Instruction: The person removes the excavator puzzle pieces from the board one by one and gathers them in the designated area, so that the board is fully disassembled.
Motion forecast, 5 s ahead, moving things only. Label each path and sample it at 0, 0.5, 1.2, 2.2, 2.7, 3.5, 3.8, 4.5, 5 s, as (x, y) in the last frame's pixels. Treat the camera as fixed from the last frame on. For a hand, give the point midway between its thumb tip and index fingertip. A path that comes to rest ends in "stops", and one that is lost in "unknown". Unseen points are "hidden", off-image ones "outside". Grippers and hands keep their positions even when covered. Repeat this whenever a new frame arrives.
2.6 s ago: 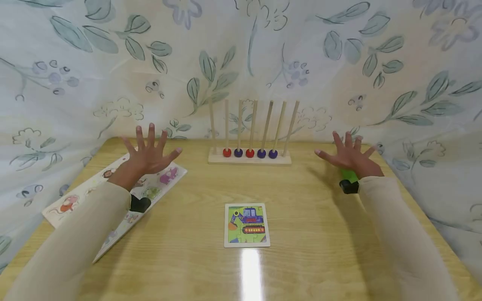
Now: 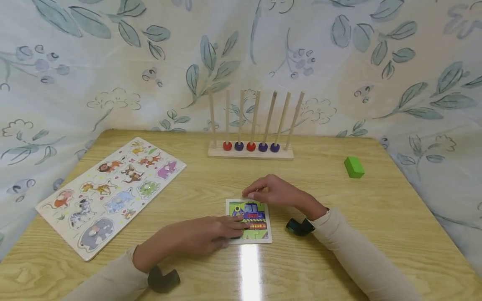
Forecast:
green corner puzzle piece with excavator arm joint: (236, 208) (236, 208) (236, 208) (235, 208) (238, 208) (252, 201) (255, 200) (270, 198) (273, 199)
right hand: (248, 196) (240, 200) (234, 202) (235, 203) (238, 204) (252, 195) (256, 194) (270, 190) (272, 192)

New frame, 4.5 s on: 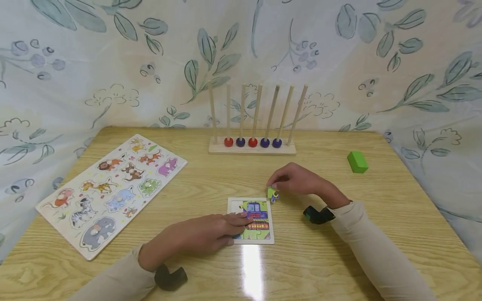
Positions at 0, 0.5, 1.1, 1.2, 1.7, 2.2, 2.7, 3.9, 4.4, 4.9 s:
right hand: (273, 187) (275, 188) (280, 187) (280, 186) (268, 188) (256, 198) (249, 204) (246, 203) stops

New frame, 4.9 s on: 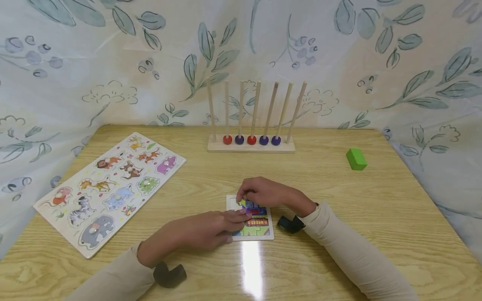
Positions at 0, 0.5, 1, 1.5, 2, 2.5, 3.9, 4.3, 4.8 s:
puzzle piece with blue excavator cab: (248, 204) (247, 205) (246, 205) (247, 205) (250, 204) (252, 204) (283, 192) (292, 190) (298, 187)
right hand: (242, 199) (242, 201) (243, 204) (245, 205) (250, 203) (252, 202) (284, 187) (294, 184) (298, 183)

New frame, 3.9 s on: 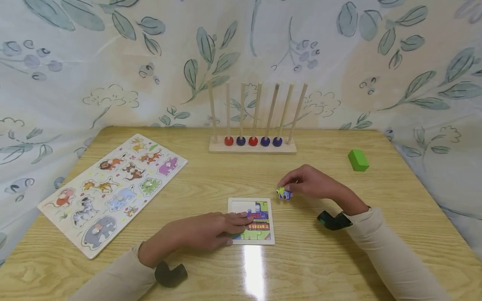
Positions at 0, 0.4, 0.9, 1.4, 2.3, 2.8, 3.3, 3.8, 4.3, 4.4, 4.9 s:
puzzle piece with blue excavator cab: (285, 193) (293, 191) (299, 189) (300, 189) (301, 189) hidden hidden hidden (303, 186) stops
right hand: (285, 188) (295, 185) (300, 184) (301, 184) (296, 182) (279, 191) (269, 195) (259, 203) (255, 206) stops

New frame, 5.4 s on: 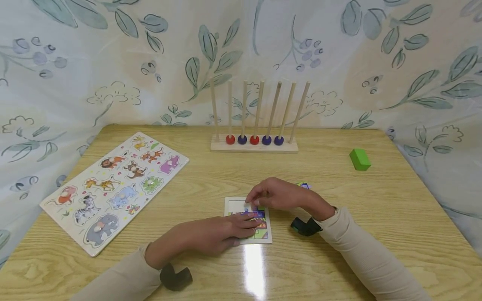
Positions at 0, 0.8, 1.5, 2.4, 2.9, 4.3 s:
green corner puzzle piece with blue edge: (257, 205) (257, 205) (259, 204) (261, 205) (273, 203) (309, 187)
right hand: (252, 205) (252, 205) (257, 200) (260, 201) (272, 197) (309, 180)

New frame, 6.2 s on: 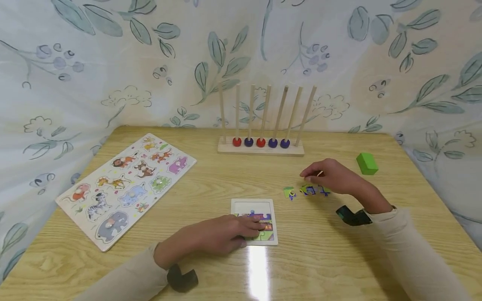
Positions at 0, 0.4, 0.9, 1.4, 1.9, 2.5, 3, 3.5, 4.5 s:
left hand: (255, 238) (254, 232) (244, 221) (240, 222) unknown
right hand: (307, 179) (294, 185) (285, 192) (269, 204) (256, 212) (248, 214) stops

